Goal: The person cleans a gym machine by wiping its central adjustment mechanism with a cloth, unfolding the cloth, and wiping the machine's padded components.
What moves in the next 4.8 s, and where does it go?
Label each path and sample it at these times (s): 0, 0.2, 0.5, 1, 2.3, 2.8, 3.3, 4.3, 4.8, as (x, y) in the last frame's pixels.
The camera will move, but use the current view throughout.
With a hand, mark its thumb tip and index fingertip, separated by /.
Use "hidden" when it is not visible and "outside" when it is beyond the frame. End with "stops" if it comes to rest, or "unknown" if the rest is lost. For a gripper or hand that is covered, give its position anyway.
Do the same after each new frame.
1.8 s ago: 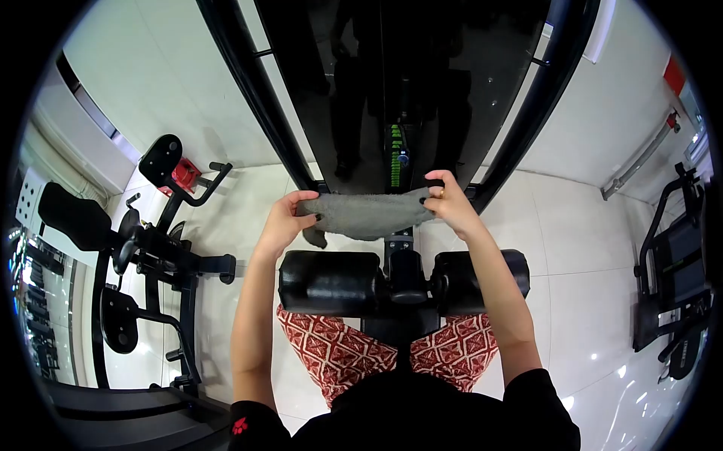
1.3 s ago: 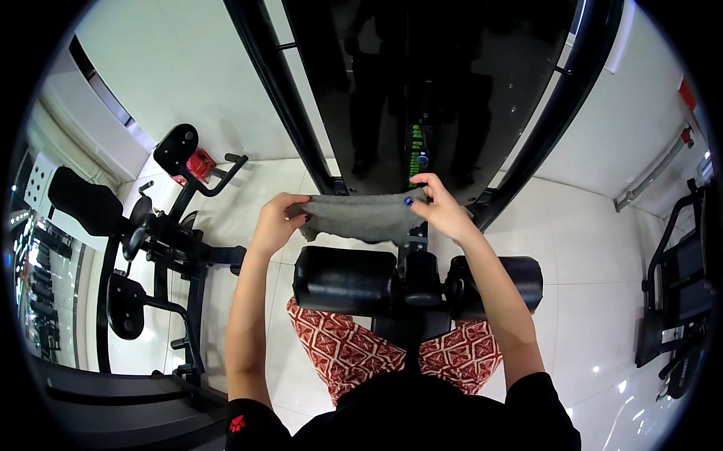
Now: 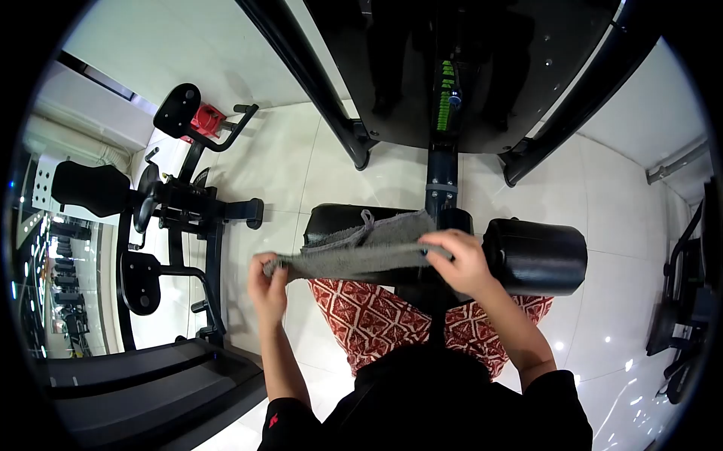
gray cleaning cloth: (359, 253) (346, 205) (355, 179) (363, 258) (423, 256) (467, 244) (488, 248) (460, 252) (456, 264)
left hand: (280, 262)/(277, 257) (263, 201)/(259, 190) (271, 208)/(270, 197) (289, 270)/(289, 263) (422, 263)/(425, 212) (439, 250)/(446, 207) (433, 228)/(482, 243) (455, 267)/(459, 232) (456, 239)/(457, 227)
right hand: (424, 252)/(422, 235) (432, 187)/(427, 165) (445, 208)/(437, 190) (430, 260)/(425, 247) (432, 240)/(445, 231) (484, 242)/(496, 211) (513, 271)/(534, 249) (519, 266)/(526, 242) (466, 270)/(474, 250)

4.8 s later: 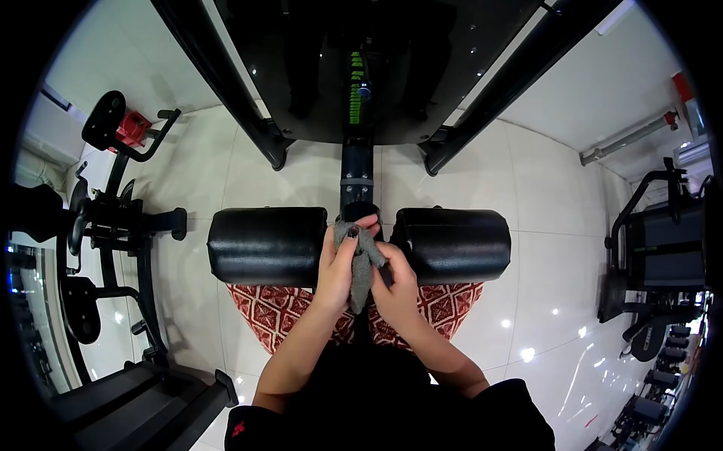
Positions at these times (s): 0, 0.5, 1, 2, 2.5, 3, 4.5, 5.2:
gray cleaning cloth: (360, 259) (394, 244) (394, 241) (390, 249) (390, 251) (394, 256) (389, 247) (390, 254)
left hand: (355, 233)/(357, 220) (398, 239)/(385, 221) (393, 240)/(390, 222) (395, 239)/(394, 225) (395, 241)/(396, 226) (399, 258)/(400, 243) (395, 242)/(392, 235) (392, 257)/(399, 243)
right hand: (373, 264)/(378, 243) (419, 257)/(417, 239) (435, 225)/(436, 216) (417, 203)/(421, 196) (425, 230)/(430, 218) stops

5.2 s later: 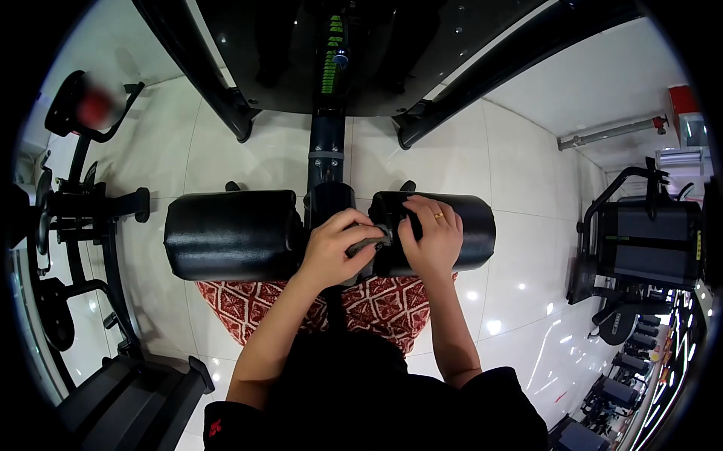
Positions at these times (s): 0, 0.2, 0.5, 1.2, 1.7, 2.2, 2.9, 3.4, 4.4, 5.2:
left hand: (368, 247)/(377, 233) (373, 243)/(375, 232) (369, 223)/(367, 212) (374, 237)/(373, 227) (372, 233)/(372, 222) (375, 248)/(379, 235) (370, 230)/(369, 218) (371, 248)/(377, 233) (370, 242)/(374, 228) (371, 237)/(372, 222)
right hand: (405, 218)/(409, 205) (405, 212)/(409, 200) (404, 211)/(407, 199) (407, 208)/(409, 195) (408, 219)/(406, 201) (409, 218)/(408, 203) (403, 203)/(402, 194) (407, 215)/(407, 202) (402, 207)/(403, 197) (403, 220)/(404, 206)

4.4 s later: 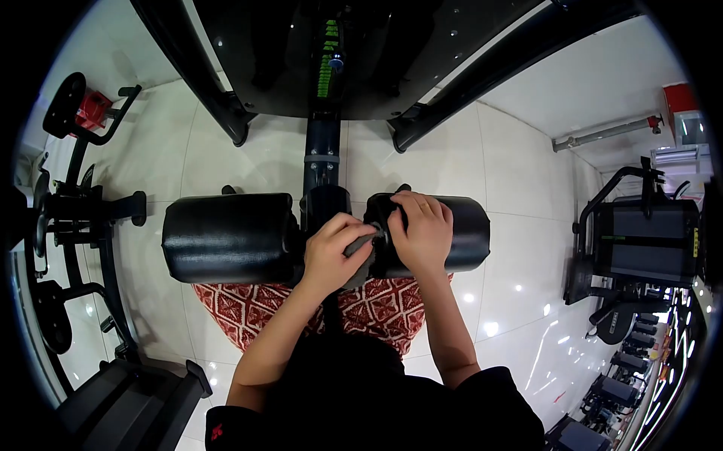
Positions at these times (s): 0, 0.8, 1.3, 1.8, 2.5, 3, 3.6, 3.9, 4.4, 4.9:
right hand: (397, 209)/(398, 199) (398, 222)/(399, 208) (394, 206)/(397, 198) (397, 214)/(400, 201) (396, 217)/(401, 205) (395, 210)/(399, 199) (397, 217)/(403, 203) (392, 194)/(396, 186) (409, 223)/(410, 206) (405, 207)/(406, 197)

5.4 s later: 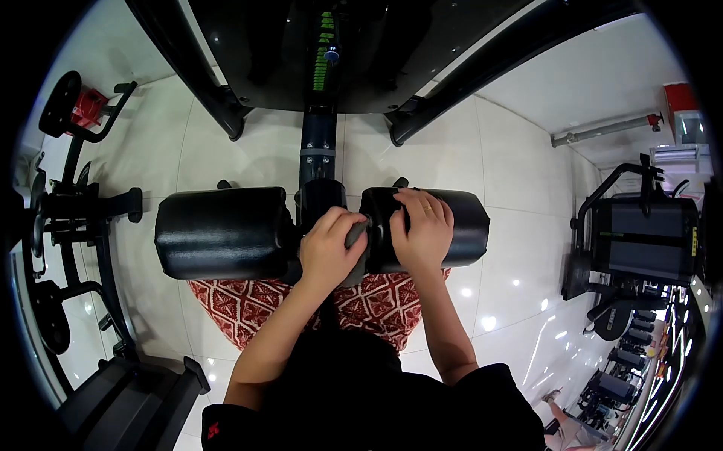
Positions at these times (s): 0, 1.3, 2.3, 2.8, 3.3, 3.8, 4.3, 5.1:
left hand: (362, 234)/(360, 219) (363, 243)/(365, 229) (362, 246)/(364, 231) (363, 242)/(363, 227) (361, 247)/(363, 235) (361, 241)/(362, 227) (363, 238)/(362, 224) (360, 232)/(361, 220)
right hand: (399, 208)/(400, 198) (399, 212)/(401, 198) (395, 211)/(397, 198) (394, 202)/(396, 193) (397, 218)/(400, 204) (404, 237)/(406, 222) (389, 217)/(391, 202) (391, 214)/(391, 201)

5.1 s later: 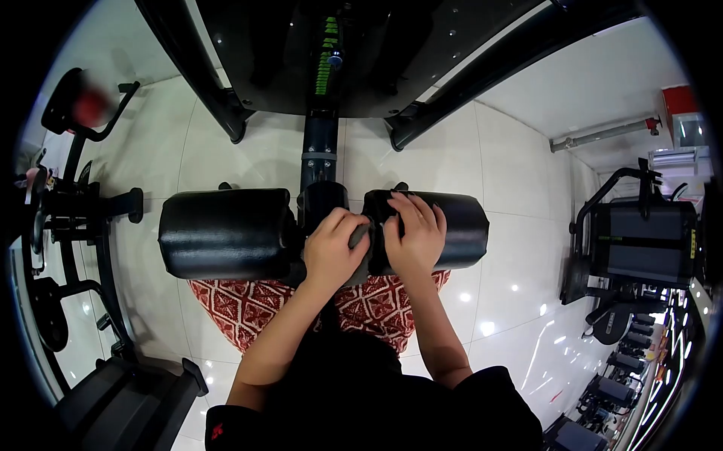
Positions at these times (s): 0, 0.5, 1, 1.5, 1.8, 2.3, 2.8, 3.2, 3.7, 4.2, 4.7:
right hand: (393, 216)/(393, 204) (393, 217)/(394, 205) (393, 229)/(395, 216) (393, 220)/(394, 206) (391, 209)/(392, 198) (393, 233)/(394, 217) (387, 199)/(389, 191) (387, 214)/(391, 202) (388, 201)/(388, 194) (391, 217)/(391, 203) (393, 210)/(390, 199)

